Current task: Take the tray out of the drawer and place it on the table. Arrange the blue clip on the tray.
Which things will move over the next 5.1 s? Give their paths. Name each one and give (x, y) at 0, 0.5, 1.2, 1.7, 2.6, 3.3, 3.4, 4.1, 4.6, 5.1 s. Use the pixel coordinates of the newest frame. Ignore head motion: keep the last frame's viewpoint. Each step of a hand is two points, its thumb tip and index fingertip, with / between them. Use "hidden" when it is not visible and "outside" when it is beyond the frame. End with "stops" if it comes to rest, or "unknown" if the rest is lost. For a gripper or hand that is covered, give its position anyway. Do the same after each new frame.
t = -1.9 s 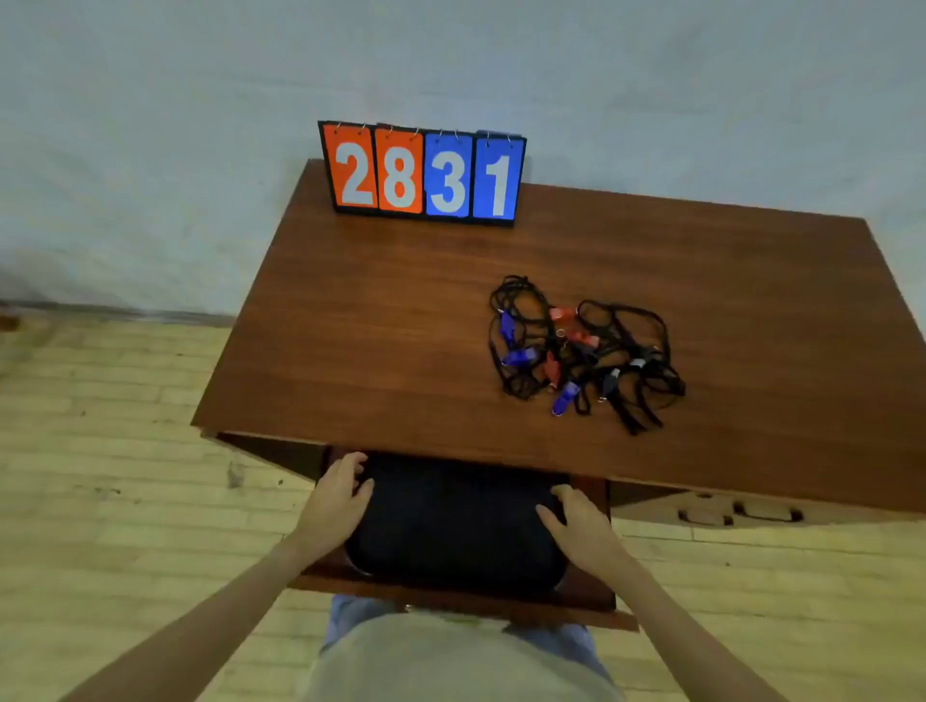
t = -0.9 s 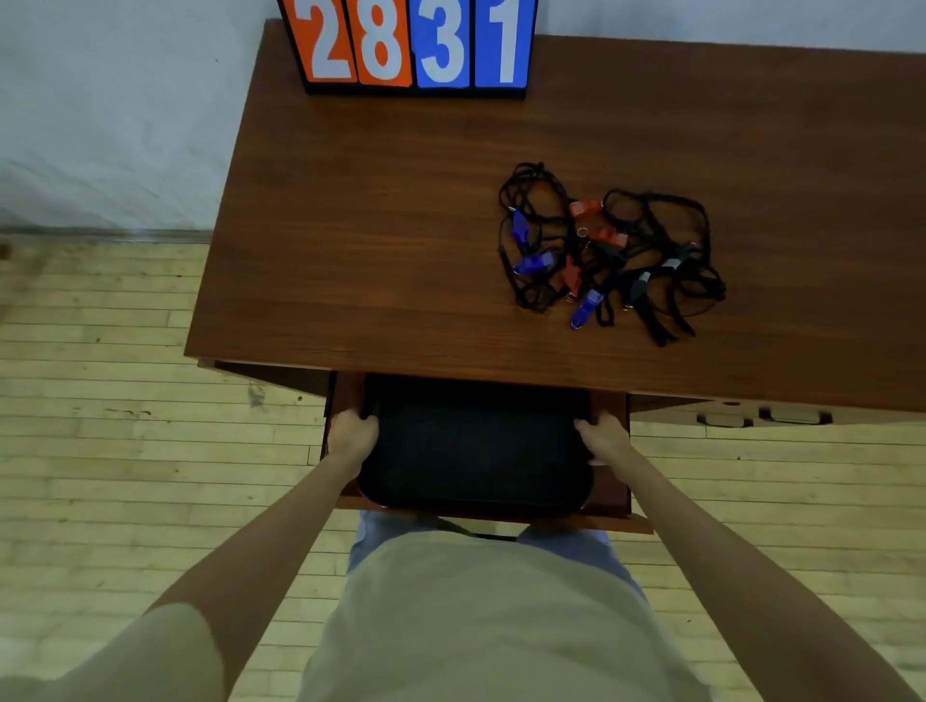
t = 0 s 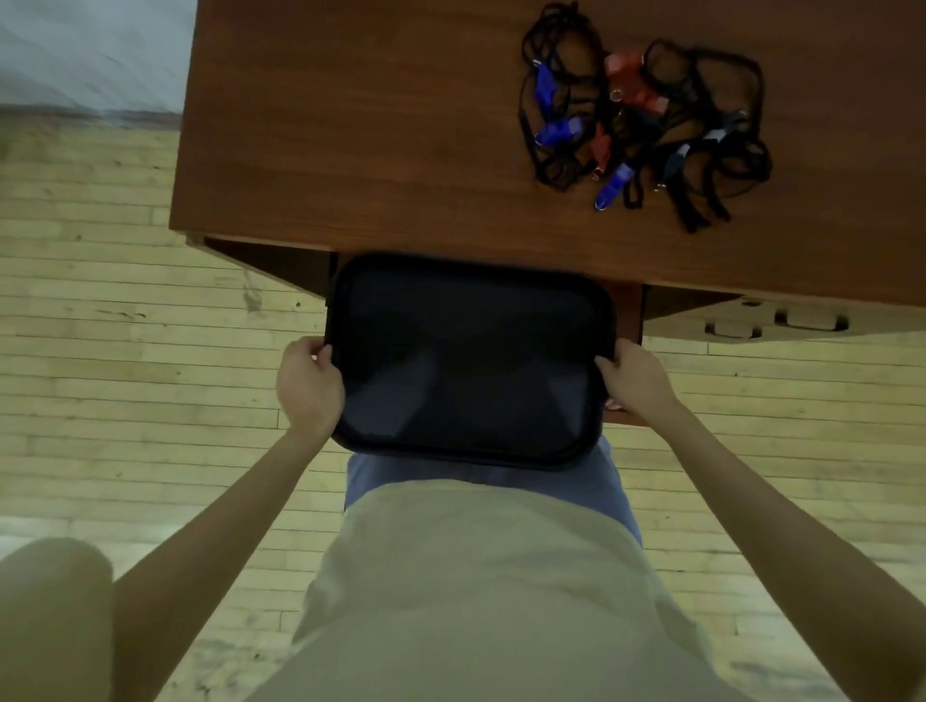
black plastic tray: (469, 360) (394, 194) (414, 121) (428, 134) stops
blue whistle clip: (544, 84) (544, 84) (544, 84) (544, 84) (544, 84) (579, 72) (580, 76) (455, 78) (349, 97) (341, 66)
blue whistle clip: (613, 185) (613, 185) (613, 185) (613, 185) (612, 177) (650, 151) (649, 150) (554, 135) (433, 118) (415, 87)
left hand: (320, 346)/(318, 340) (239, 223)/(257, 206) (269, 128)/(274, 107) (351, 90)/(322, 56) (536, 136)/(544, 103) (583, 93)/(594, 63) (583, 96)/(595, 67) (468, 74)/(468, 59) (357, 85)/(348, 73) (340, 48)/(329, 37)
right hand: (600, 354)/(608, 363) (546, 198)/(539, 174) (551, 129)/(552, 108) (576, 120)/(569, 126) (596, 188)/(619, 160) (641, 158)/(662, 126) (638, 161)/(657, 128) (565, 143)/(570, 120) (436, 129)/(443, 102) (416, 98)/(417, 70)

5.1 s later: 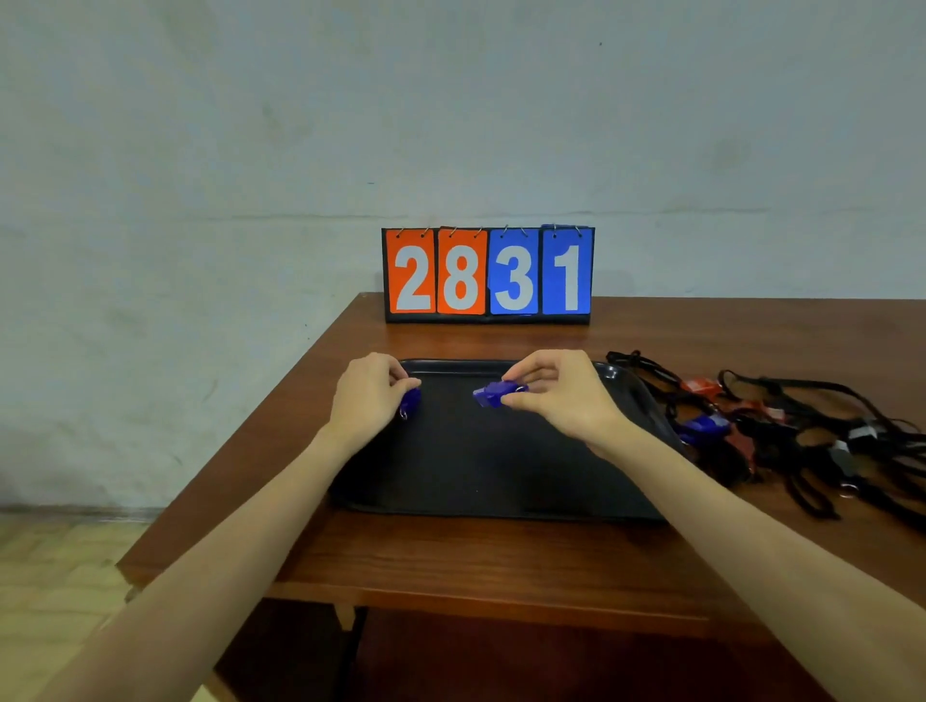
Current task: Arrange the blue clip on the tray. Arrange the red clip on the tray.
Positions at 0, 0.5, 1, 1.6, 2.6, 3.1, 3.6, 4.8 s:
blue whistle clip: (411, 400) (403, 393) (401, 380) stops
blue whistle clip: (496, 394) (452, 375) (436, 381) (420, 383) (420, 375) stops
blue whistle clip: (705, 427) (705, 427) (705, 427) (705, 427) (705, 427) (705, 427) (710, 423) (478, 399)
red whistle clip: (739, 444) (739, 444) (739, 444) (739, 444) (739, 444) (739, 444) (739, 444) (650, 392)
left hand: (416, 379)/(406, 374) (404, 387)/(410, 375) (397, 388)/(409, 363) (384, 382)/(402, 365) (392, 372)/(404, 340) (633, 390)/(636, 367) (711, 424)/(694, 418) (481, 390)/(471, 392)
right hand: (502, 396)/(503, 372) (449, 374)/(446, 358) (434, 392)/(427, 367) (429, 400)/(414, 373) (528, 389)/(522, 339) (726, 348)/(719, 331) (751, 377)/(747, 392) (628, 383)/(637, 378)

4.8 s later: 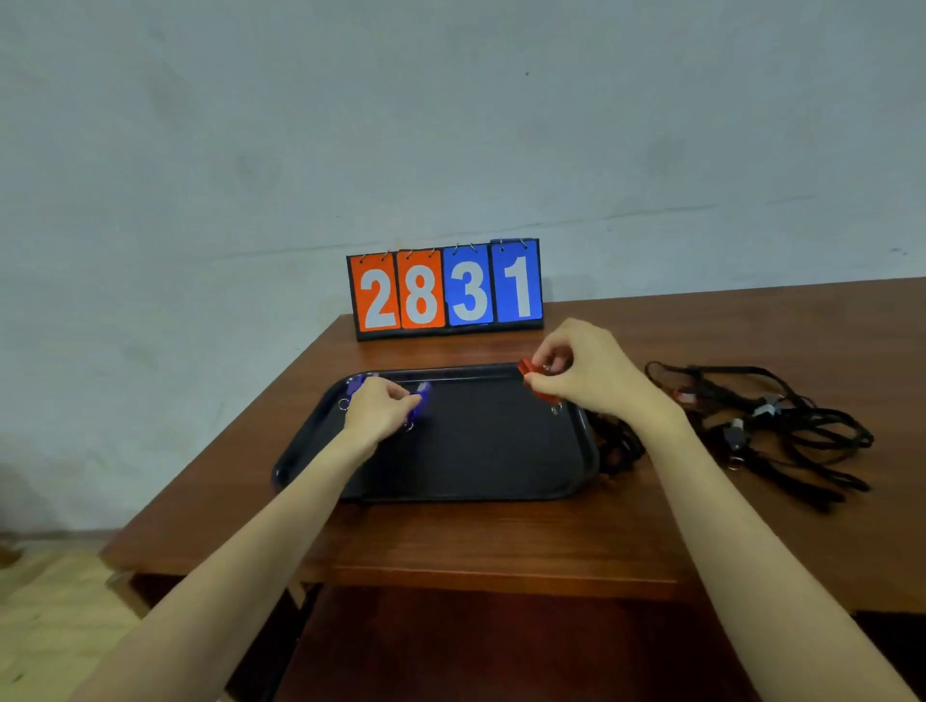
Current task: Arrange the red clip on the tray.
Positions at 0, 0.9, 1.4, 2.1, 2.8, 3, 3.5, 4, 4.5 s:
blue whistle clip: (418, 402) (409, 399) (395, 388) stops
red whistle clip: (540, 384) (471, 394) (440, 395) (420, 390) (408, 389) stops
red whistle clip: (626, 378) (626, 378) (626, 378) (626, 378) (626, 378) (626, 378) (626, 378) (625, 380) (650, 323)
left hand: (418, 394)/(413, 397) (393, 416)/(414, 385) (389, 402)/(399, 375) (358, 388)/(366, 361) (360, 386)/(365, 364) (362, 387)/(366, 366) (369, 390)/(374, 367) (442, 372)/(445, 351) (549, 361)/(552, 345)
right hand: (525, 377)/(532, 373) (455, 384)/(460, 364) (425, 382)/(434, 357) (408, 375)/(417, 369) (400, 395)/(401, 386) (397, 398)/(398, 381) (451, 378)/(456, 351) (621, 380)/(606, 369) (645, 330)/(647, 317)

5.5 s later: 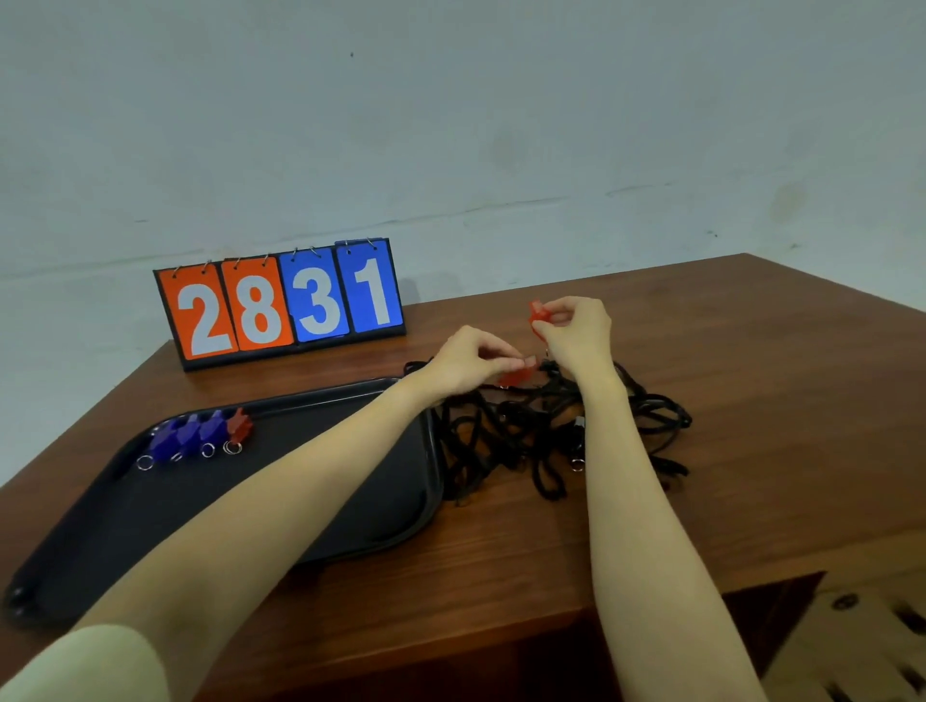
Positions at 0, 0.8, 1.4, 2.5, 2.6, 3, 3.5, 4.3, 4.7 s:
red whistle clip: (517, 373) (302, 446) (290, 450) (259, 425) stops
red whistle clip: (540, 316) (371, 356) (353, 385) (317, 414) (312, 416) (295, 414) (291, 416) stops
left hand: (524, 363)/(524, 362) (298, 426)/(292, 426) (269, 463)/(301, 429) (238, 440)/(265, 396) (234, 441)/(264, 397) (205, 419)/(214, 380) (203, 419)/(211, 382) (213, 423)/(218, 383) (219, 428)/(229, 384)
right hand: (537, 320)/(540, 308) (367, 356)/(369, 339) (338, 378)/(356, 352) (306, 412)/(311, 402) (301, 414)/(308, 406) (285, 408)/(294, 404) (276, 404)/(293, 412) (271, 436)/(274, 426) (320, 416)/(320, 382)

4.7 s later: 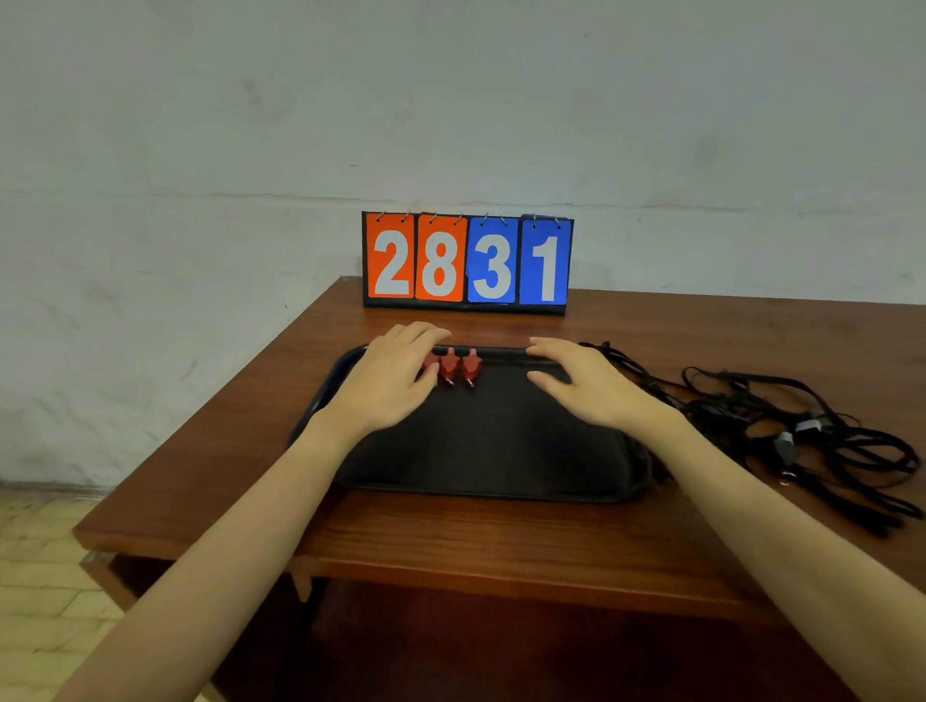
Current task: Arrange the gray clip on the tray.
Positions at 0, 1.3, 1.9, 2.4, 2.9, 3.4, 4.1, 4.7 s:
dark gray whistle clip: hidden (723, 421) (729, 352) (564, 367) (484, 395) (505, 384) (504, 377) (499, 371)
dark gray whistle clip: (786, 450) (849, 424) (852, 430) (743, 383) (583, 345) (599, 339) (570, 370) (559, 379)
left hand: (439, 362)/(449, 326) (755, 415)/(738, 413) (737, 326)/(735, 329) (594, 343)/(588, 360) (498, 405)/(482, 379) (529, 385)/(506, 356) (505, 384)/(515, 359) (501, 384)/(507, 355)
right hand: (528, 373)/(524, 342) (832, 416)/(848, 401) (827, 418)/(831, 409) (719, 372)/(719, 373) (572, 325)/(563, 333) (596, 337)/(591, 323) (552, 375)/(562, 361) (550, 390)/(557, 371)

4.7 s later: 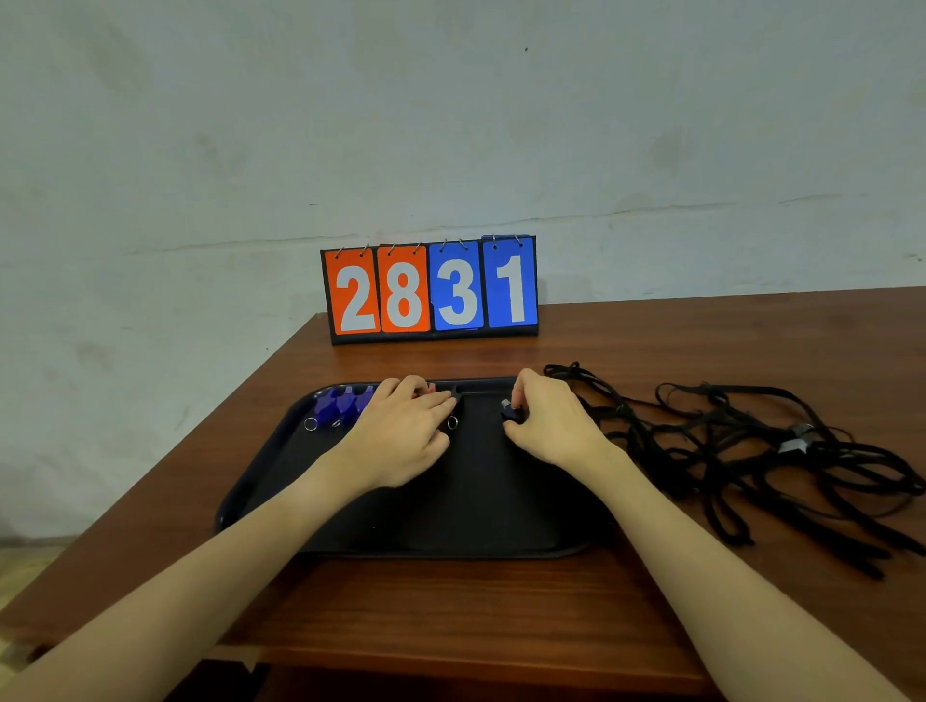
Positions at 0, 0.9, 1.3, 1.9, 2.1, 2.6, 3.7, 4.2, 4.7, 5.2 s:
dark gray whistle clip: (511, 412) (483, 400) (473, 399) stops
dark gray whistle clip: (800, 447) (800, 447) (800, 447) (800, 447) (800, 447) (792, 439) (514, 372) (508, 407) (499, 406) (498, 409)
left hand: (451, 422)/(461, 388) (411, 395)/(422, 367) (415, 396)/(427, 369) (424, 398)/(436, 366) (442, 403)/(456, 364) (547, 419)/(566, 378) (504, 388)/(499, 372) (481, 407)/(475, 390) (462, 394)/(457, 373) (461, 403)/(461, 369)
right hand: (506, 423)/(513, 402) (477, 407)/(481, 384) (462, 407)/(471, 386) (502, 383)/(515, 364) (626, 383)/(631, 369) (791, 448)/(767, 432) (524, 355)/(515, 357) (512, 390)/(506, 388) (506, 381)/(503, 375) (501, 421)/(493, 398)

